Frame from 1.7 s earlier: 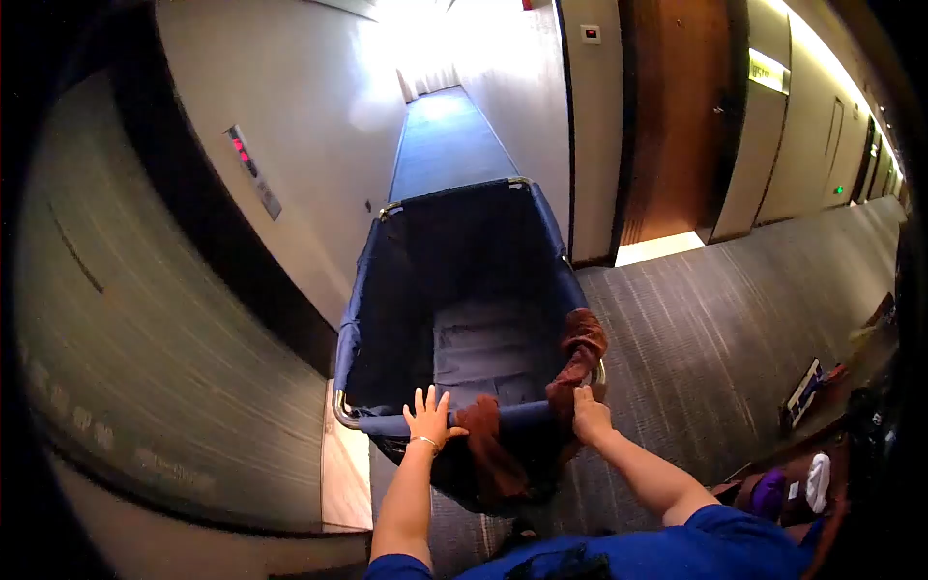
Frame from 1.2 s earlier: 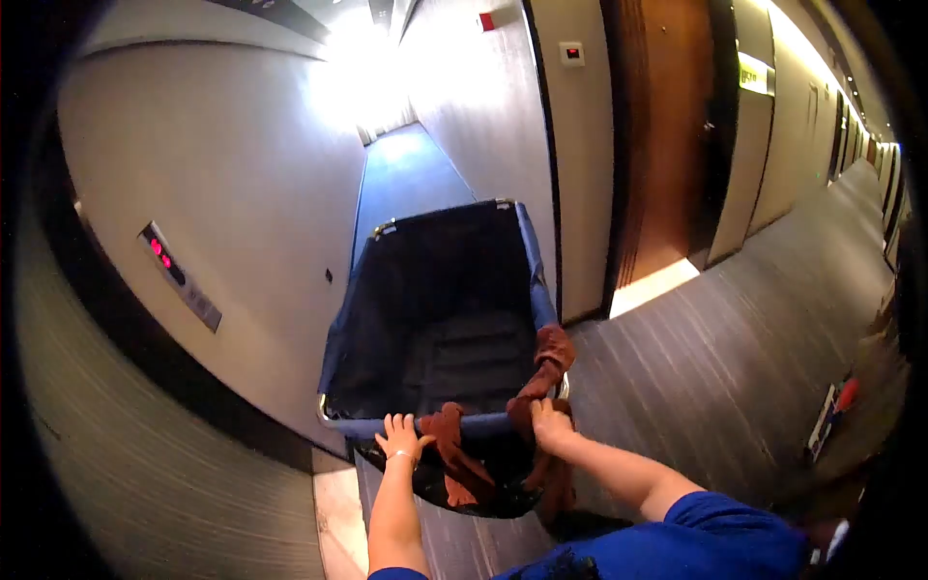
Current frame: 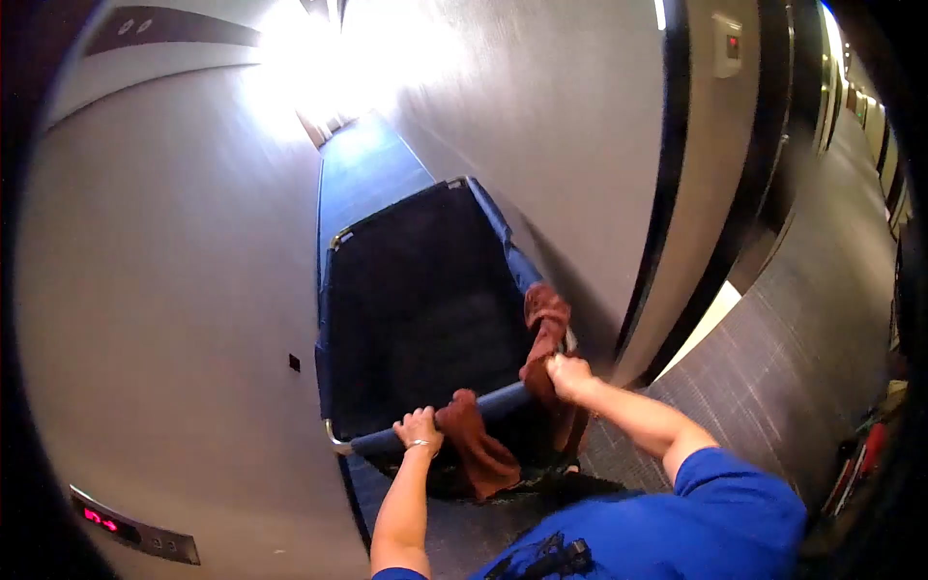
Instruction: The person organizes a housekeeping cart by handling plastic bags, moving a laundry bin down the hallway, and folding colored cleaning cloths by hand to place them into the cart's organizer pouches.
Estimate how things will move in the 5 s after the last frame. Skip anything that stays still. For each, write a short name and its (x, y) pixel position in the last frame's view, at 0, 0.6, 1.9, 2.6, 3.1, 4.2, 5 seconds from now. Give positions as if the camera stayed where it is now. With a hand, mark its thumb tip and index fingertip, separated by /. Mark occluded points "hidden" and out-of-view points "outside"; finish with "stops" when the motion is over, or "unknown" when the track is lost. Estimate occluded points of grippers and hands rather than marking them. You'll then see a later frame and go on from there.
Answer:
dark blue laundry bin: (432, 333) (439, 322) hidden hidden hidden (451, 310) (451, 310)
brown cleaning cloth: (478, 442) (509, 400) hidden hidden hidden hidden hidden
brown cleaning cloth: (545, 319) (547, 293) hidden hidden hidden hidden hidden
brown cleaning cloth: (558, 403) (559, 365) hidden hidden hidden hidden hidden
left hand: (437, 427)/(432, 413) (495, 376)/(483, 376) unknown
right hand: (560, 378)/(557, 367) (535, 340)/(548, 330) unknown

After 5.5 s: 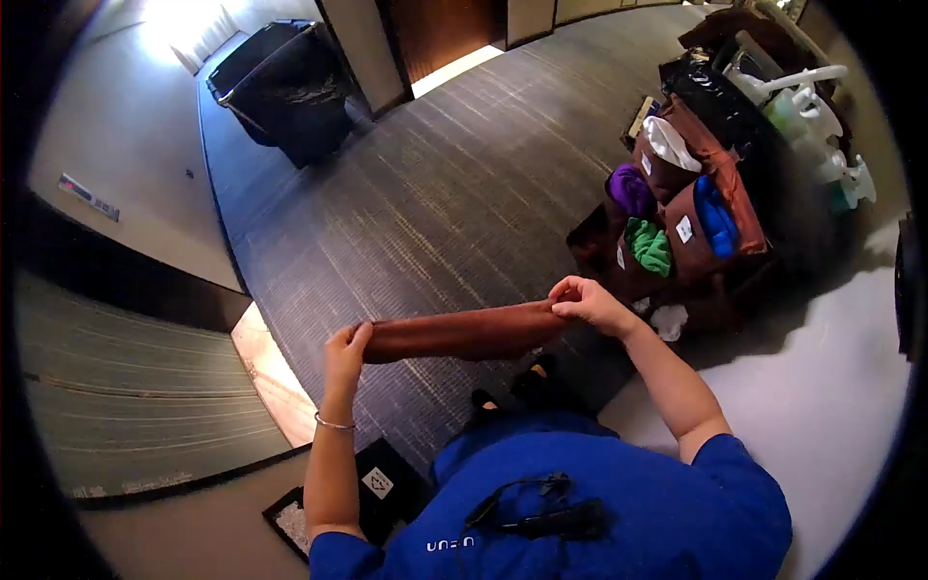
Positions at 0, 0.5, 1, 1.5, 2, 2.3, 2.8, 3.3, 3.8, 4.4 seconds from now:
brown cleaning cloth: (464, 333) (527, 365) (588, 283) (537, 335) (528, 368) (523, 350) (533, 286) (558, 258) (593, 244) (583, 257)
left hand: (363, 326)/(370, 332) (455, 409)/(446, 406) (488, 298)/(495, 288) (481, 336)/(481, 339) (508, 382)/(503, 369) (523, 370)/(514, 353) (539, 289)/(525, 281) (557, 255)/(556, 263) (580, 274)/(585, 270) (563, 276)/(565, 273)
right hand: (558, 310)/(554, 296) (606, 388)/(593, 374) (669, 279)/(637, 286) (591, 336)/(584, 339) (547, 396)/(543, 392) (555, 354)/(547, 350) (561, 313)/(551, 311) (555, 267)/(565, 260) (594, 268)/(608, 249) (580, 267)/(591, 254)

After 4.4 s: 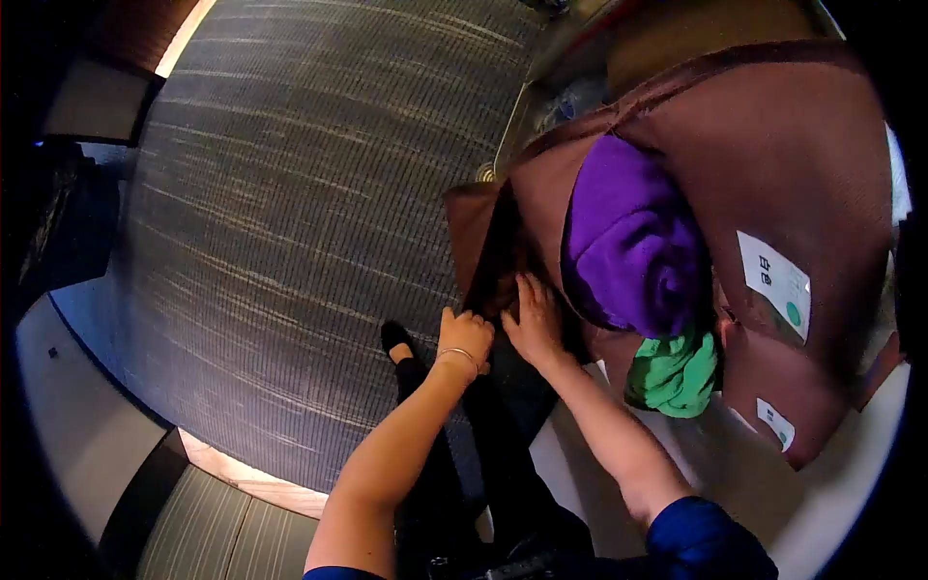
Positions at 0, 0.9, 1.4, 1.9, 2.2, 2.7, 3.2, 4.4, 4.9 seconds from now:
left hand: (481, 344)/(482, 331) (393, 470)/(390, 436) (349, 412)/(354, 371) (182, 422)/(179, 370) unknown
right hand: (506, 313)/(520, 276) (633, 489)/(631, 470) unknown

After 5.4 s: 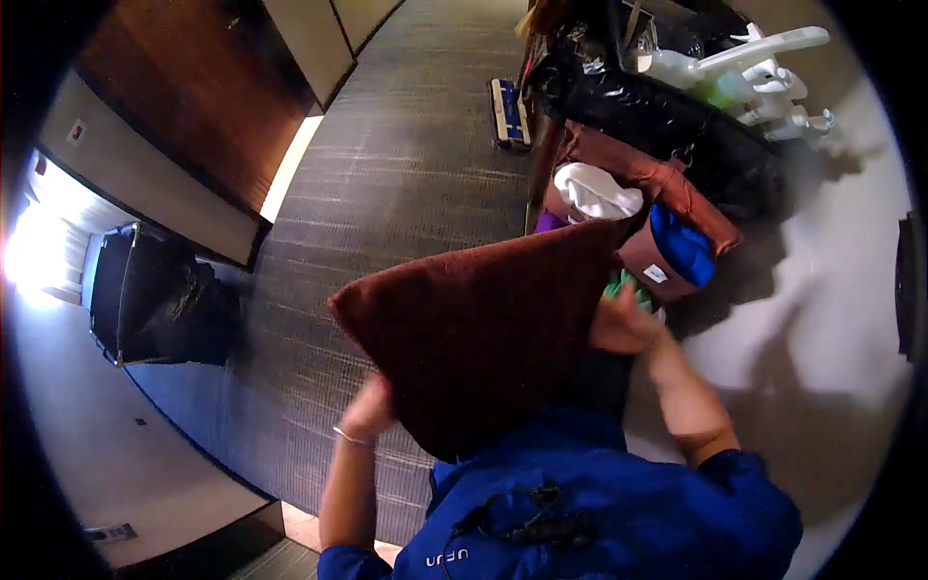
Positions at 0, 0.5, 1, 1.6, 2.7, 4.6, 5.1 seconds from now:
brown cleaning cloth: (478, 331) (492, 362) (459, 345) (481, 361) hidden hidden hidden
left hand: (399, 379)/(413, 355) (441, 405)/(440, 376) (437, 357)/(432, 349) (467, 405)/(450, 384) (526, 295)/(506, 294) unknown
right hand: (613, 305)/(566, 311) (551, 356)/(545, 336) (498, 377)/(494, 372) (488, 355)/(494, 343) (552, 309)/(559, 306) unknown

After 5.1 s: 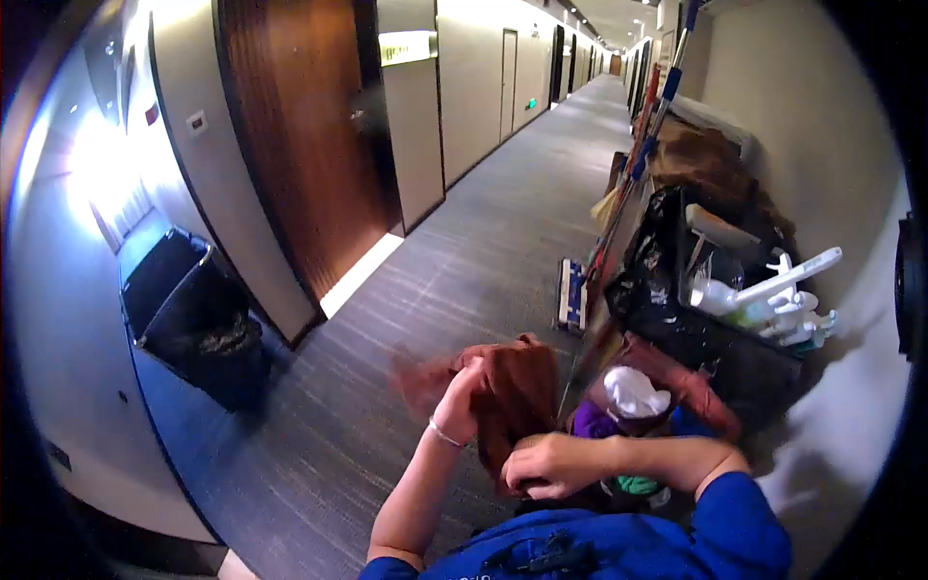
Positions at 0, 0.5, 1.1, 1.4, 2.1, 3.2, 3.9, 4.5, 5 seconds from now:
brown cleaning cloth: (500, 399) (558, 480) outside (616, 578) outside (628, 549) (610, 560) (550, 487) (559, 500)
left hand: (475, 361)/(499, 352) (550, 473)/(556, 461) outside outside outside (612, 552)/(626, 551) (594, 535)/(613, 523) (574, 498)/(573, 484) (562, 513)/(563, 512)
right hand: (531, 489)/(512, 485) (584, 488)/(578, 469) (656, 563)/(654, 544) (669, 577)/(663, 565) (641, 572)/(634, 565) (639, 548)/(620, 550) (623, 563)/(613, 550) (583, 493)/(579, 481) (588, 510)/(588, 505)

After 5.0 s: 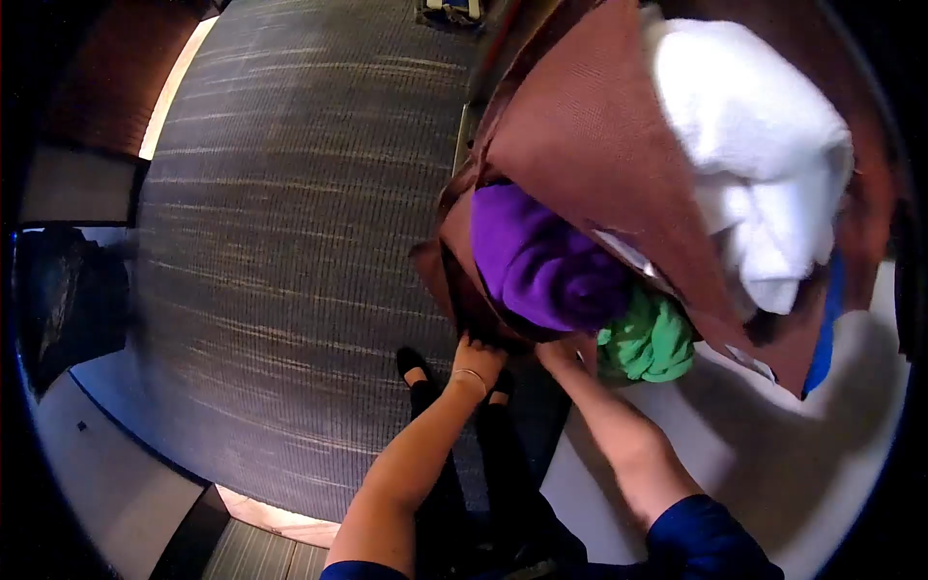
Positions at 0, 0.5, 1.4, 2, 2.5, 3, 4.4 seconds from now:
purple cleaning cloth: (548, 261) (521, 230) hidden outside outside outside outside
left hand: (494, 360)/(497, 353) (479, 458)/(467, 428) unknown
right hand: (537, 338)/(536, 326) (558, 300)/(556, 257) unknown

